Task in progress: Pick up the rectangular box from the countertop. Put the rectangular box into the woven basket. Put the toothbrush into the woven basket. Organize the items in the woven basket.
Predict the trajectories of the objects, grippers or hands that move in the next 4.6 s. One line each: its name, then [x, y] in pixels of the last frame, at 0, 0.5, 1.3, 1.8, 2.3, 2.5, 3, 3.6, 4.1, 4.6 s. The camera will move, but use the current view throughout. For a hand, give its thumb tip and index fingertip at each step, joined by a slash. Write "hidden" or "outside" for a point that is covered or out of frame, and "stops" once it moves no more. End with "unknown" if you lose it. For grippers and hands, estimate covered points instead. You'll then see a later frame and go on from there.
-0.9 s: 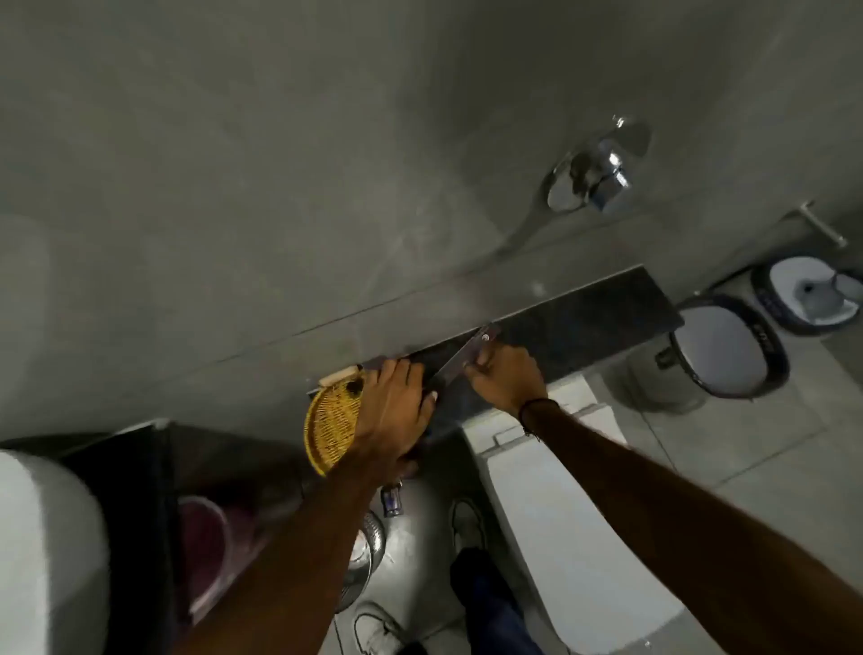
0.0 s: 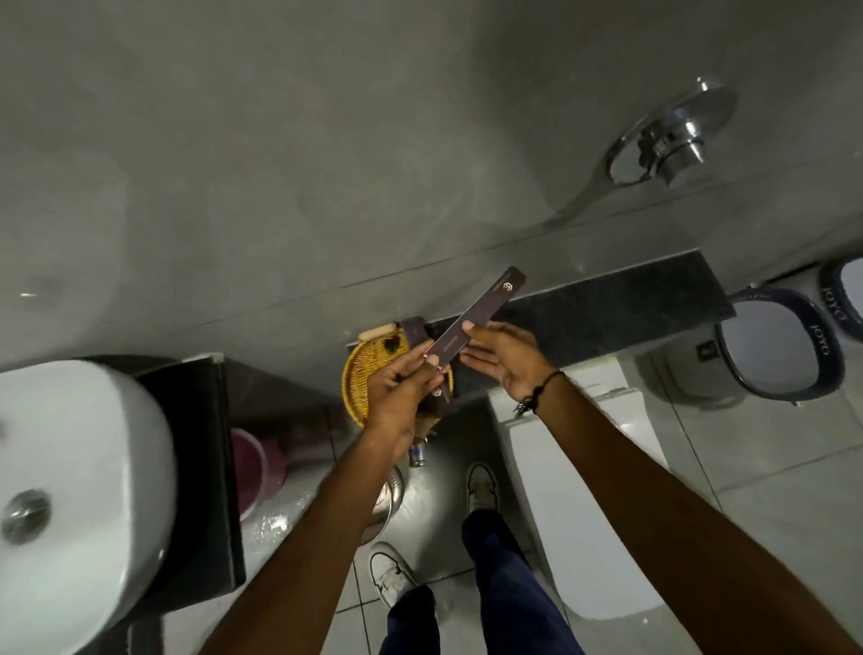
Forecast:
long brown rectangular box: [475, 317] [390, 274] [437, 222] [381, 412] [358, 499] [358, 499] [358, 499] hidden hidden hidden
white toothbrush: hidden hidden [218, 375] [224, 405] [271, 411] [308, 426] [406, 393] [387, 383] stops
small toothpaste tube: hidden hidden [187, 412] [190, 435] [227, 434] [269, 424] [337, 389] [368, 380] [384, 393] [365, 406]
left hand: [436, 365]/[432, 348] [303, 394]/[322, 384] [162, 404]/[184, 430] [153, 428]/[197, 440] [194, 412]/[216, 448] [245, 395]/[261, 428] [327, 384]/[323, 395] [370, 382]/[359, 391] [365, 395]/[360, 396] [357, 401]/[352, 405]
right hand: [465, 329]/[469, 328] [296, 374]/[323, 337] [328, 319]/[341, 295] [278, 525]/[309, 499] [308, 372]/[296, 406] [309, 406]/[317, 416] [433, 408]/[438, 404] [403, 404]/[404, 400] [392, 398]/[408, 386] [395, 390]/[401, 391]

